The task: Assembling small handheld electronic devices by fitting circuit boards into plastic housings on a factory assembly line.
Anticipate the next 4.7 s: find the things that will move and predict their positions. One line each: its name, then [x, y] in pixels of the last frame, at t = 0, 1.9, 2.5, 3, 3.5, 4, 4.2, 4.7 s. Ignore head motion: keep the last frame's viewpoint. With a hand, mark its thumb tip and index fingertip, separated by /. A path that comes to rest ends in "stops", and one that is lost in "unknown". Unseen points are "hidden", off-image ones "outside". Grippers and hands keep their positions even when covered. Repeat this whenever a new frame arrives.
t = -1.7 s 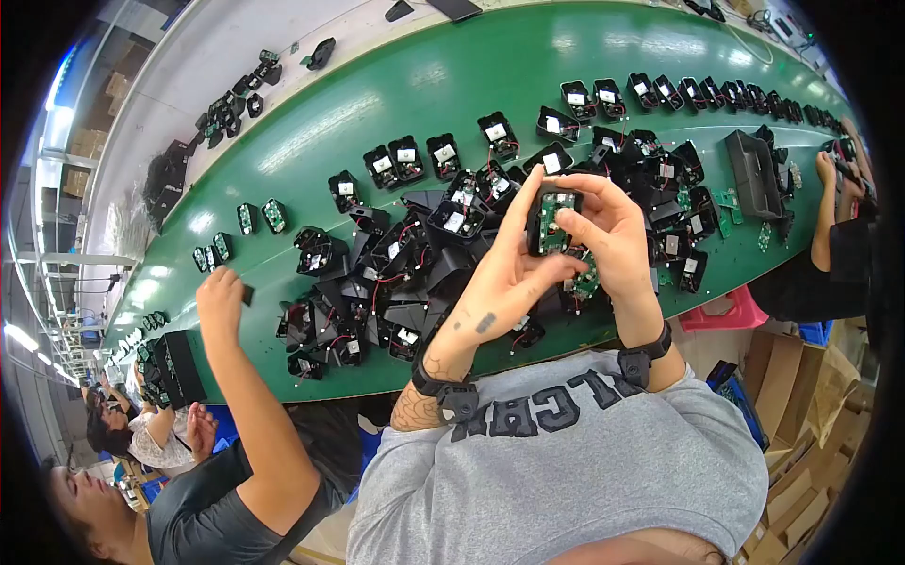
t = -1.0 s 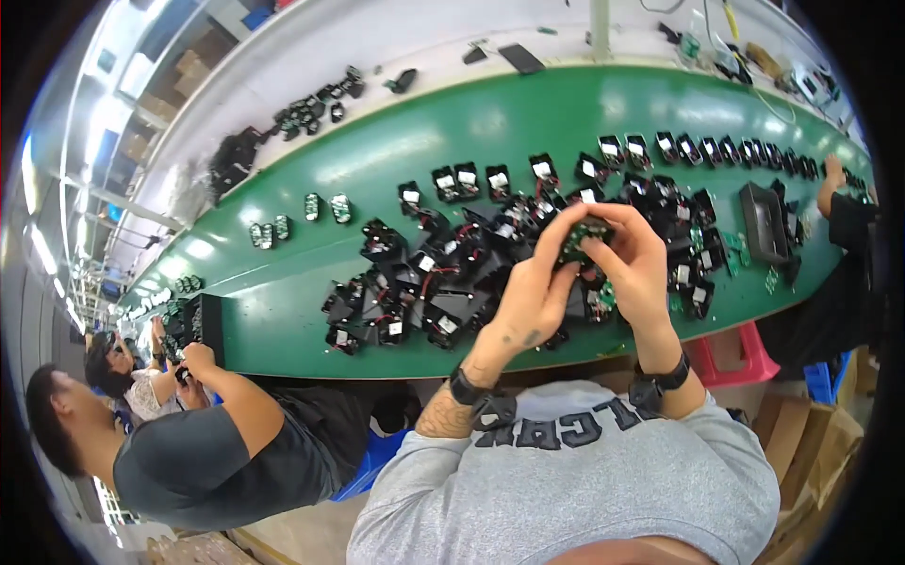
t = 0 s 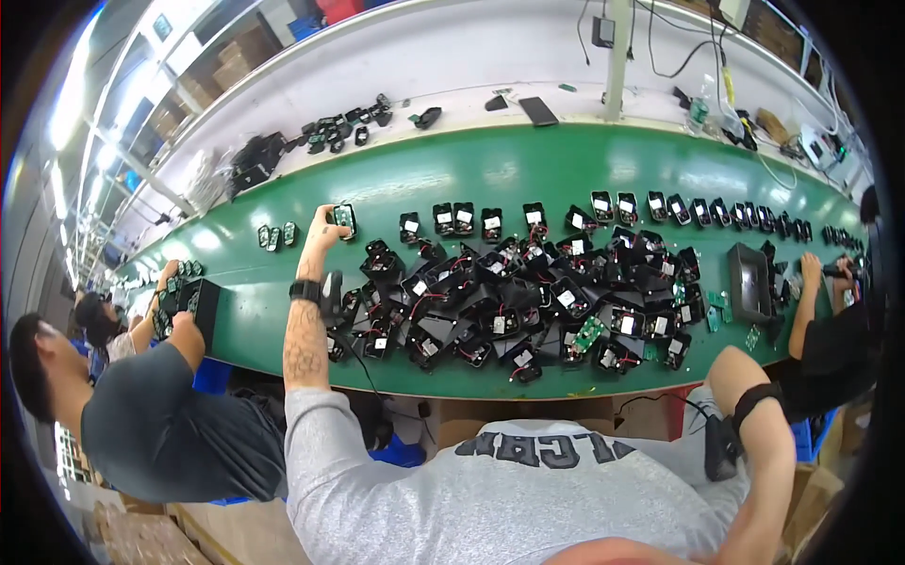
black housing with fitted green circuit board: [342, 219] [391, 216] stops
black plastic housing with wires: [410, 226] [410, 226] [410, 226] [400, 227] [494, 279] [530, 287] [531, 284] [538, 286]
green circuit board: [715, 299] [715, 299] [715, 299] [715, 299] [715, 271] [581, 306] [574, 305] [575, 300]
left hand: [348, 229]/[334, 206] [557, 315]/[572, 294] [408, 204]/[395, 212] [392, 228]/[388, 211] [484, 279]/[491, 261] [534, 308]/[519, 264] [542, 309]/[522, 262] [548, 313]/[525, 263]
right hand: outside [590, 315]/[573, 312] [698, 305]/[698, 292] [724, 313]/[729, 309] [715, 285]/[711, 283] [588, 314]/[574, 301] stops

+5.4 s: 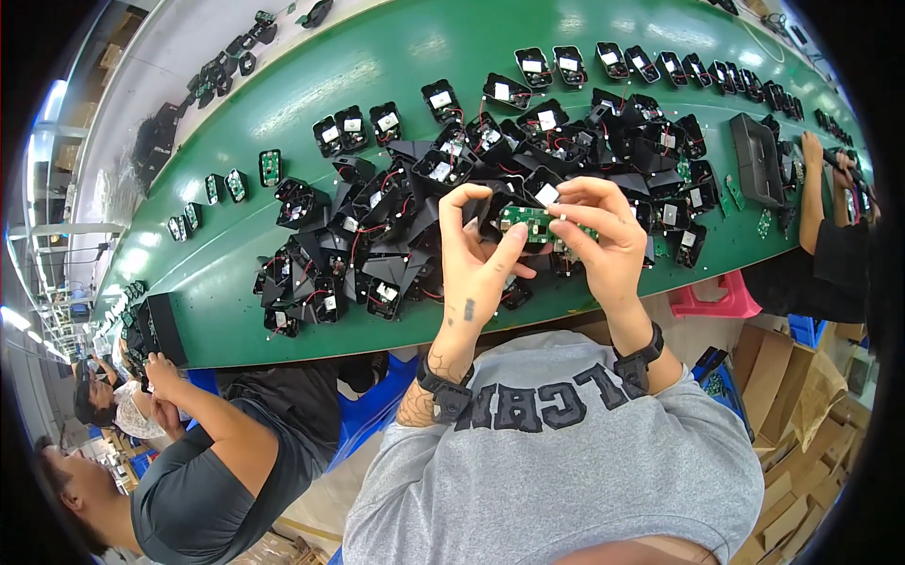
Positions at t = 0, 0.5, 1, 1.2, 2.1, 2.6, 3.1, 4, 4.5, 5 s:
black plastic housing with wires: [506, 219] [505, 218] [513, 235] [523, 243] [505, 217] [518, 228] [524, 234] [533, 239] [525, 240] [508, 221]
green circuit board: [529, 223] [527, 218] [537, 236] [535, 235] [527, 234] [521, 231] [526, 236] [533, 239] [525, 240] [508, 221]
left hand: [525, 229]/[488, 183] [522, 225]/[491, 184] [529, 245]/[510, 200] [529, 253]/[520, 206] [514, 244]/[500, 187] [536, 259]/[507, 187] [534, 262]/[514, 194] [543, 273]/[513, 188] [545, 272]/[511, 190] [535, 251]/[493, 183]
right hand: [554, 230]/[552, 207] [552, 233]/[553, 218] [554, 251]/[559, 236] [555, 253]/[559, 237] [545, 238]/[544, 230] [542, 239]/[549, 231] [539, 243]/[526, 200] [541, 246]/[525, 202] [537, 245]/[522, 212] [535, 242]/[531, 210]

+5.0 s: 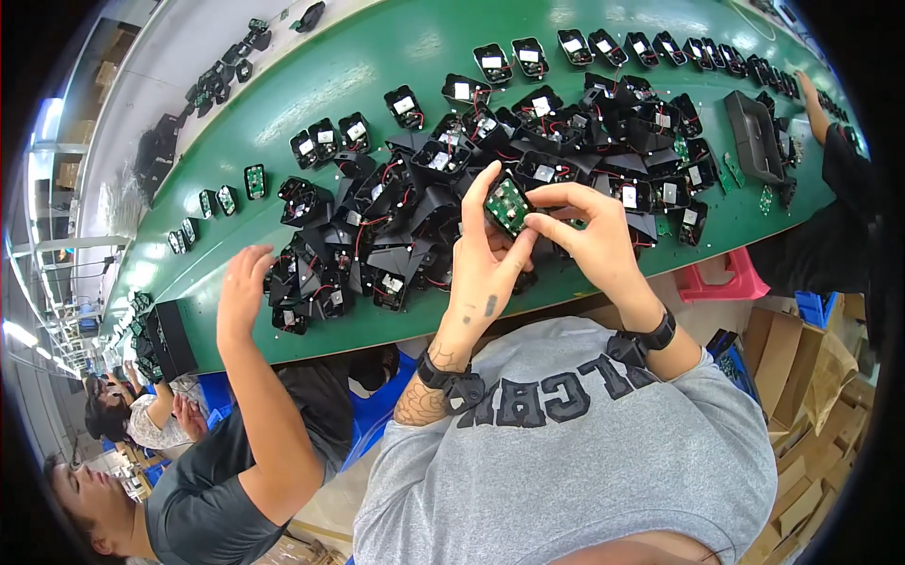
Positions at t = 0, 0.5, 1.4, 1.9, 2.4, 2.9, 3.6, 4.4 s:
black plastic housing with wires: [508, 205] [515, 199] [522, 205] [504, 203] [520, 238] [533, 259] [563, 289] [554, 301]
green circuit board: [508, 205] [515, 199] [523, 207] [506, 206] [519, 238] [524, 255] [560, 277] [550, 291]
left hand: [537, 234]/[491, 169] [526, 228]/[486, 159] [543, 240]/[499, 168] [532, 239]/[474, 166] [501, 261]/[527, 192] [508, 253]/[556, 229] [537, 273]/[583, 275] [528, 293]/[583, 286]
right hand: [536, 225]/[530, 194] [540, 217]/[538, 186] [547, 231]/[549, 210] [543, 233]/[535, 205] [568, 247]/[545, 237] [574, 272]/[549, 261] [625, 266]/[578, 297] [639, 288]/[578, 314]

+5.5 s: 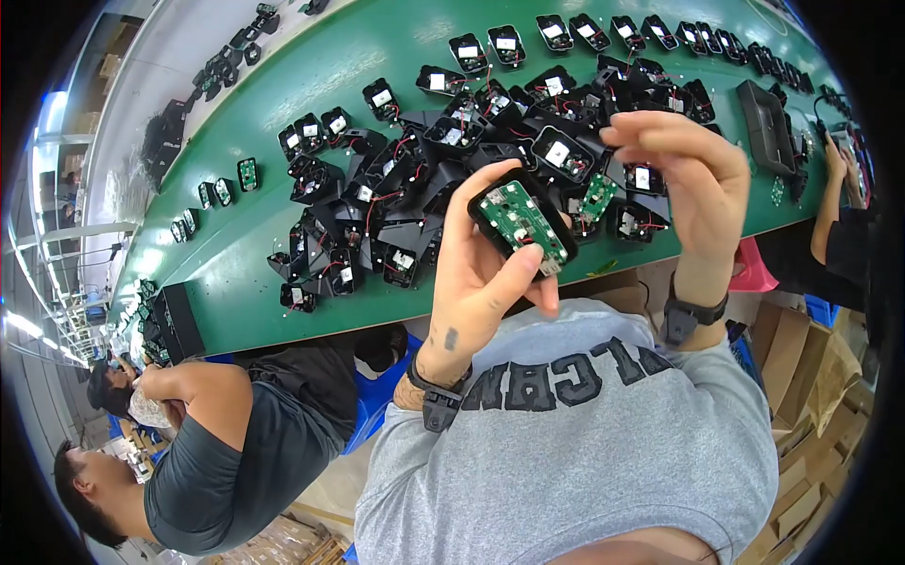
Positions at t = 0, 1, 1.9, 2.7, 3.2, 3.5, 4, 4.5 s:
black plastic housing with wires: [522, 225] [518, 172] [254, 220] [236, 197] [432, 183] [463, 182] [484, 174] [497, 176]
green circuit board: [523, 226] [521, 172] hidden hidden [463, 214] [506, 217] [536, 206] [551, 196]
left hand: [542, 256]/[510, 162] [528, 213]/[474, 137] [269, 227]/[249, 214] [230, 199]/[227, 182] [448, 212]/[404, 149] [475, 212]/[435, 147] [488, 203]/[457, 137] [490, 206]/[471, 144]
right hand: [655, 169]/[621, 157] [563, 210]/[557, 165] [727, 148]/[713, 131] [697, 151]/[682, 134] [473, 209]/[464, 189] [518, 209]/[513, 198] [544, 224]/[530, 197] [573, 192]/[545, 188]

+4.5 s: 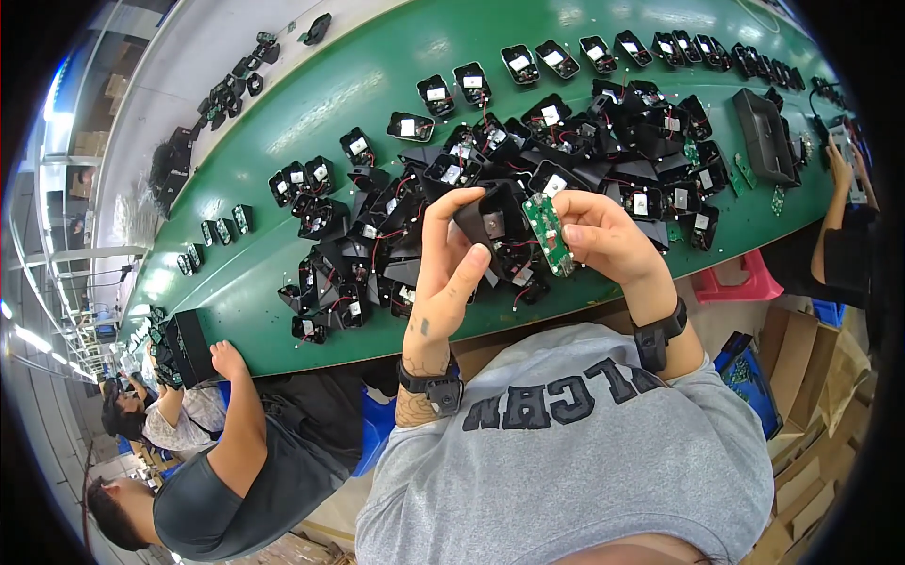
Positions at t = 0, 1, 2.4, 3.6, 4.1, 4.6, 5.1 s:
black plastic housing with wires: [493, 219] [524, 226] [518, 207] [522, 189] [531, 189] [535, 184] [573, 222]
green circuit board: [547, 234] [530, 230] [522, 202] [544, 214] [536, 198] [533, 186] [573, 222]
left hand: [487, 250]/[468, 186] [532, 256]/[502, 186] [547, 243]/[492, 172] [533, 195]/[510, 148] [536, 204]/[523, 147] [545, 203]/[523, 149] [572, 234]/[543, 145]
right hand: [568, 231]/[541, 226] [555, 234]/[552, 207] [544, 235]/[541, 208] [551, 234]/[561, 205] [552, 230]/[559, 210] [564, 213]/[565, 196] [563, 210]/[544, 159]

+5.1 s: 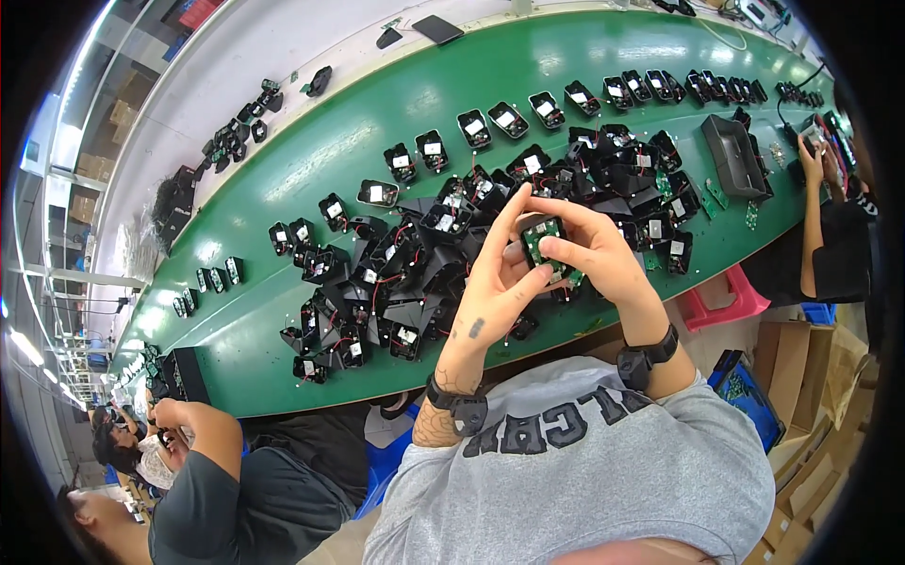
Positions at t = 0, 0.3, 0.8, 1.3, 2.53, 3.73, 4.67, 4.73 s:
black plastic housing with wires: [546, 249] [545, 247] [365, 221] [267, 257] hidden [260, 252] stops
green circuit board: [546, 249] [544, 245] [366, 221] [268, 255] hidden [260, 252] stops
black plastic housing with wires: [334, 212] [334, 212] [334, 212] [334, 212] [478, 209] [558, 205] [535, 232] [535, 233]
green circuit board: hidden hidden hidden hidden [657, 196] [612, 215] [557, 219] [556, 222]
left hand: [552, 268]/[523, 191] [553, 262]/[530, 198] [370, 244]/[344, 197] [267, 260]/[257, 254] [512, 198]/[504, 160] [598, 224]/[553, 165] [556, 228]/[538, 194] [555, 230]/[538, 194]
right hand: [543, 247]/[525, 203] [544, 249]/[532, 208] [644, 196]/[628, 171] [725, 199]/[728, 187] [667, 199]/[657, 182] [631, 208]/[615, 195] [572, 227]/[572, 214] [571, 227]/[570, 214]

